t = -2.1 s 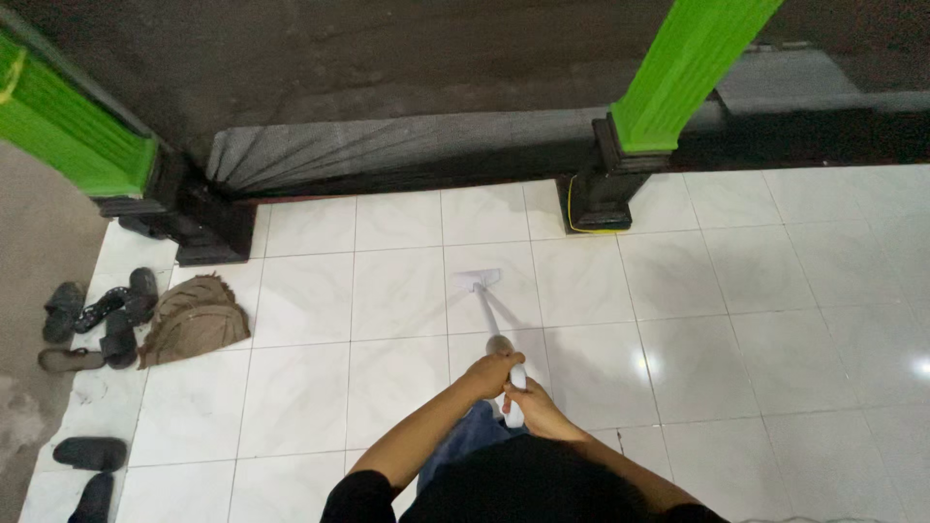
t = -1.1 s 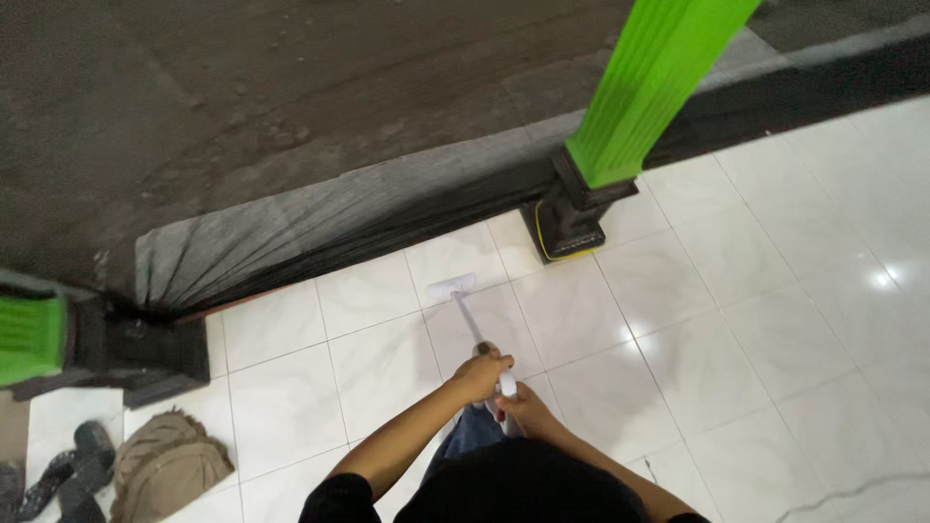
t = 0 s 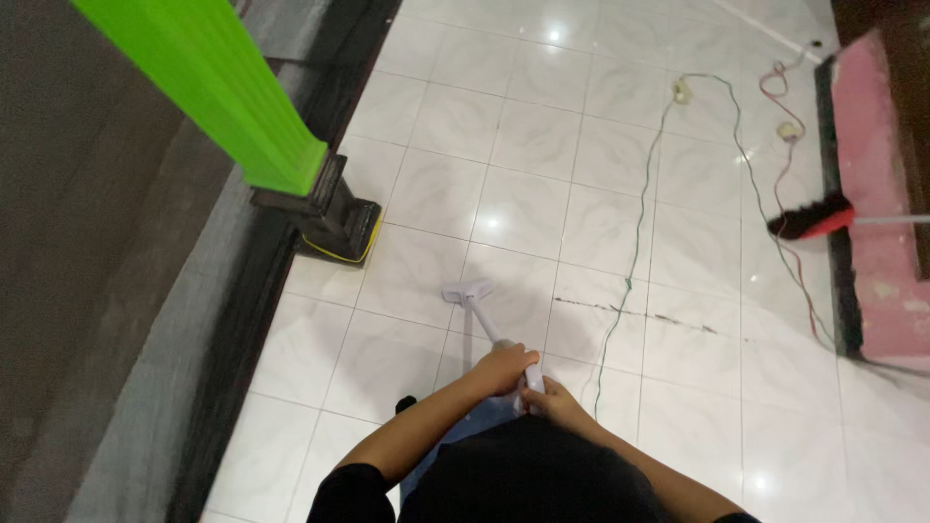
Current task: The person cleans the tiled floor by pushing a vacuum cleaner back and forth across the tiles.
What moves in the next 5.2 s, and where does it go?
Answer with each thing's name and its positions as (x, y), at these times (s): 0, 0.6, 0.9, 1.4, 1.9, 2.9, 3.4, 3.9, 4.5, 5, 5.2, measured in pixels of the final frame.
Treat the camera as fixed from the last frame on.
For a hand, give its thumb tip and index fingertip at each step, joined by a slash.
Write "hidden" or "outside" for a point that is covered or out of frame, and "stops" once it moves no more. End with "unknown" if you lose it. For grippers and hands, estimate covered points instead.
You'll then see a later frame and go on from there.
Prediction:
white stick vacuum cleaner: (498, 343) (424, 350) (387, 358) (375, 292) (370, 253) (427, 132) (441, 84) (447, 41) (467, 2) outside outside
left hand: (524, 372)/(533, 362) (424, 394)/(440, 379) (392, 399)/(403, 386) (379, 323)/(396, 314) (360, 290)/(382, 271) (427, 165)/(445, 152) (447, 114)/(459, 108) (448, 63)/(462, 58) (467, 32)/(478, 19) outside outside
right hand: (524, 392)/(521, 392) (422, 404)/(422, 401) (387, 413)/(388, 406) (360, 337)/(360, 339) (355, 295)/(357, 297) (416, 167)/(420, 166) (433, 114)/(437, 112) (436, 63)/(437, 68) (458, 26)/(462, 31) outside outside

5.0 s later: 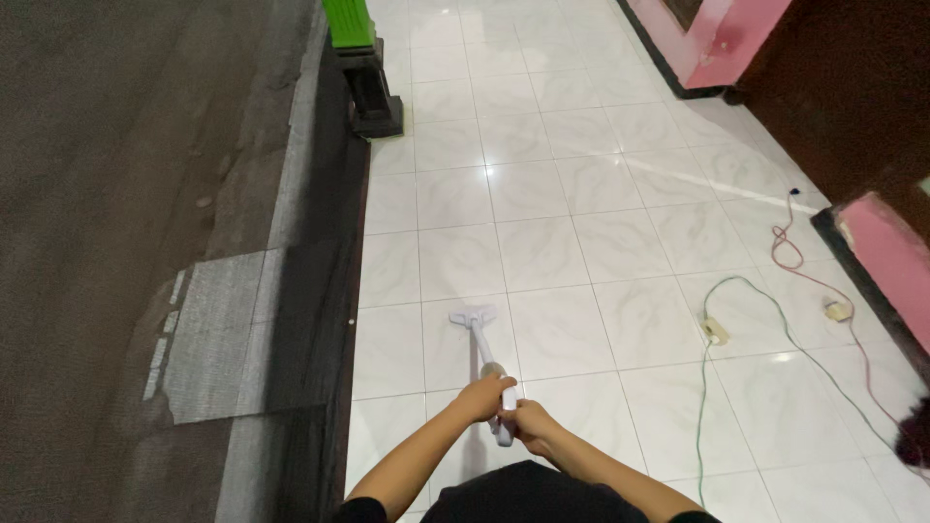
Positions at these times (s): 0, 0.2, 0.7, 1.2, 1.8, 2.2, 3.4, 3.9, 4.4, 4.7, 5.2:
white stick vacuum cleaner: (490, 369) (490, 362) (478, 295) (468, 252) (464, 182) (467, 158) (449, 89) (453, 62) (452, 40) (448, 21) (445, 14)
left hand: (503, 407)/(513, 385) (504, 385)/(514, 374) (490, 321)/(501, 305) (481, 273)/(491, 260) (471, 201)/(483, 192) (472, 173)/(481, 167) (455, 102)/(464, 100) (459, 71)/(467, 69) (458, 49)/(465, 49) (454, 30)/(461, 29) (449, 26)/(457, 23)
right hand: (497, 407)/(497, 406) (503, 401)/(500, 397) (488, 327)/(488, 328) (478, 279)/(477, 282) (472, 205)/(471, 202) (474, 180)/(471, 180) (452, 106)/(451, 107) (457, 78)/(457, 82) (456, 55)/(456, 59) (449, 35)/(450, 38) (448, 29)/(449, 33)

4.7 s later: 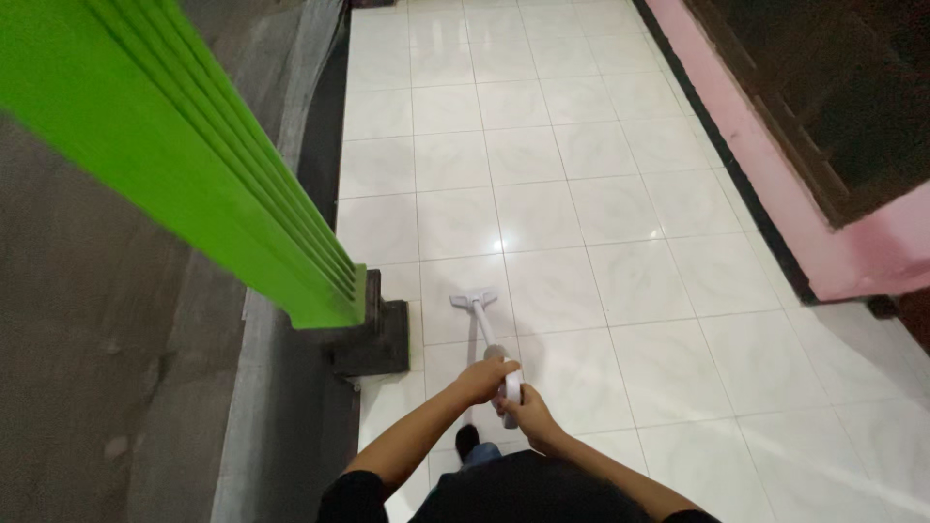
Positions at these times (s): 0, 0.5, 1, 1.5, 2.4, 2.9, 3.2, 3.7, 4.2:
white stick vacuum cleaner: (494, 353) (485, 306) (484, 247) (482, 206) (463, 140) (460, 109) (462, 85) (461, 62) (450, 34)
left hand: (508, 379)/(518, 369) (492, 336)/(505, 324) (491, 267)/(505, 257) (490, 227)/(500, 215) (471, 157)/(482, 151) (465, 129)/(477, 119) (470, 104)/(478, 93) (467, 78)/(476, 71) (455, 49)/(464, 43)
right hand: (501, 400)/(501, 395) (493, 353)/(493, 349) (492, 282)/(492, 281) (490, 234)/(490, 235) (467, 163)/(467, 166) (459, 132)/(465, 136) (467, 101)/(469, 105) (467, 82)/(468, 85) (455, 50)/(458, 55)

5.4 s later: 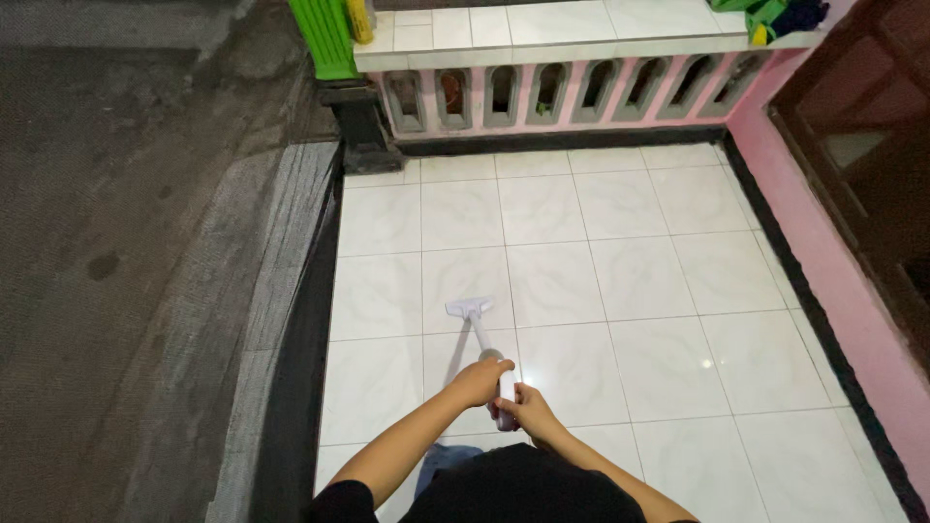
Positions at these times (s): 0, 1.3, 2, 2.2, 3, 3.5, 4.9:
white stick vacuum cleaner: (488, 356) (500, 272) (568, 341) (584, 370) (599, 362) (653, 355) (787, 405)
left hand: (498, 392)/(511, 367) (505, 295)/(523, 292) (560, 359)/(579, 366) (572, 391)/(590, 399) (566, 372)/(581, 385) (615, 367)/(631, 381) (771, 388)/(770, 412)
right hand: (498, 398)/(501, 396) (506, 319)/(511, 318) (546, 381)/(554, 383) (553, 407)/(563, 409) (542, 373)/(549, 382) (599, 357)/(602, 366) (723, 381)/(711, 394)

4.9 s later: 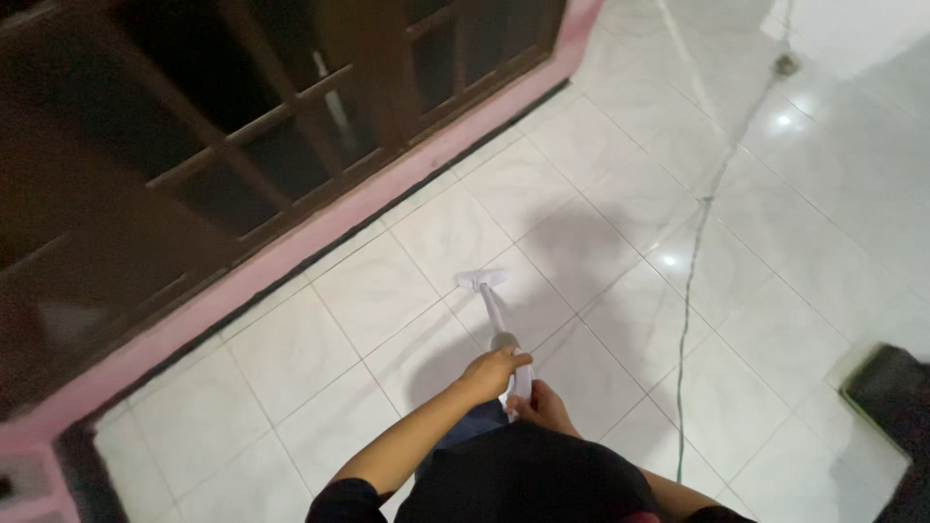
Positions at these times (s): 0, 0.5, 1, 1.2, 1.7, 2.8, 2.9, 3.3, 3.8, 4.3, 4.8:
white stick vacuum cleaner: (503, 340) (553, 324) (543, 273) (539, 261) (555, 226) (723, 141) (730, 140) (750, 134) (779, 130) (801, 128) (826, 115)
left hand: (508, 369)/(530, 361) (552, 354)/(569, 349) (527, 300)/(543, 302) (520, 282)/(534, 288) (545, 245)/(555, 243) (703, 160)/(716, 161) (711, 160)/(727, 158) (730, 159)/(749, 156) (770, 151)/(786, 152) (813, 136)/(825, 140) (807, 135)/(837, 131)
right hand: (511, 398)/(519, 394) (542, 374)/(545, 368) (510, 311)/(514, 311) (502, 293)/(508, 295) (522, 253)/(524, 254) (683, 166)/(681, 167) (689, 165)/(687, 168) (723, 158)/(718, 163) (761, 160)/(754, 164) (792, 156)/(782, 162) (805, 138)/(796, 143)

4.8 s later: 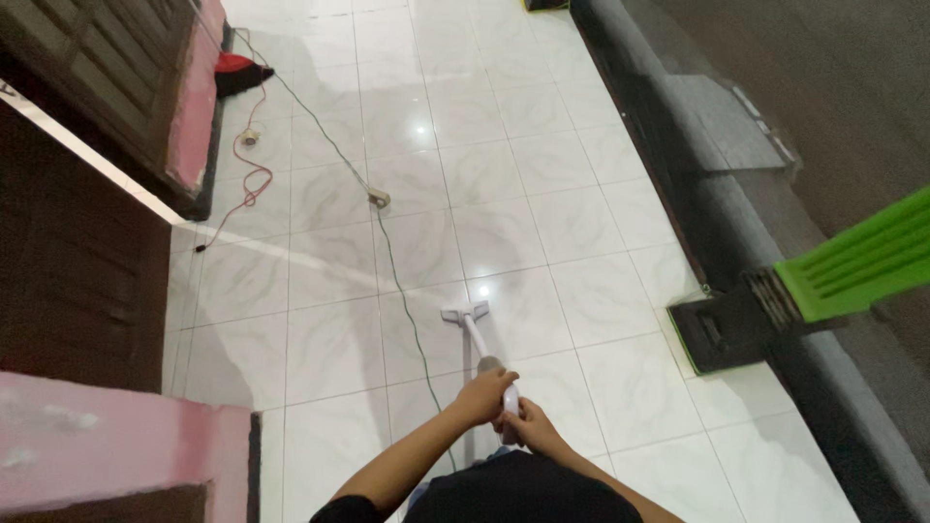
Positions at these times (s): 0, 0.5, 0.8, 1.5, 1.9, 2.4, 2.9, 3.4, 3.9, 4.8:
white stick vacuum cleaner: (488, 366) (483, 338) (472, 296) (449, 248) (445, 222) (445, 168) (436, 147) (415, 122) (396, 88) (390, 44)
left hand: (502, 411)/(514, 378) (496, 383)/(504, 350) (479, 337)/(489, 307) (461, 274)/(470, 257) (458, 257)/(465, 238) (454, 200)/(460, 177) (444, 179)/(450, 158) (425, 145)/(432, 134) (403, 105)/(411, 96) (397, 68)/(404, 51)
right hand: (503, 409)/(500, 407) (497, 380)/(496, 381) (481, 333)/(483, 335) (460, 278)/(462, 284) (453, 254)/(455, 260) (450, 193)/(450, 197) (443, 167)/(441, 170) (419, 136)/(420, 143) (403, 107)/(401, 112) (394, 55)/(396, 62)

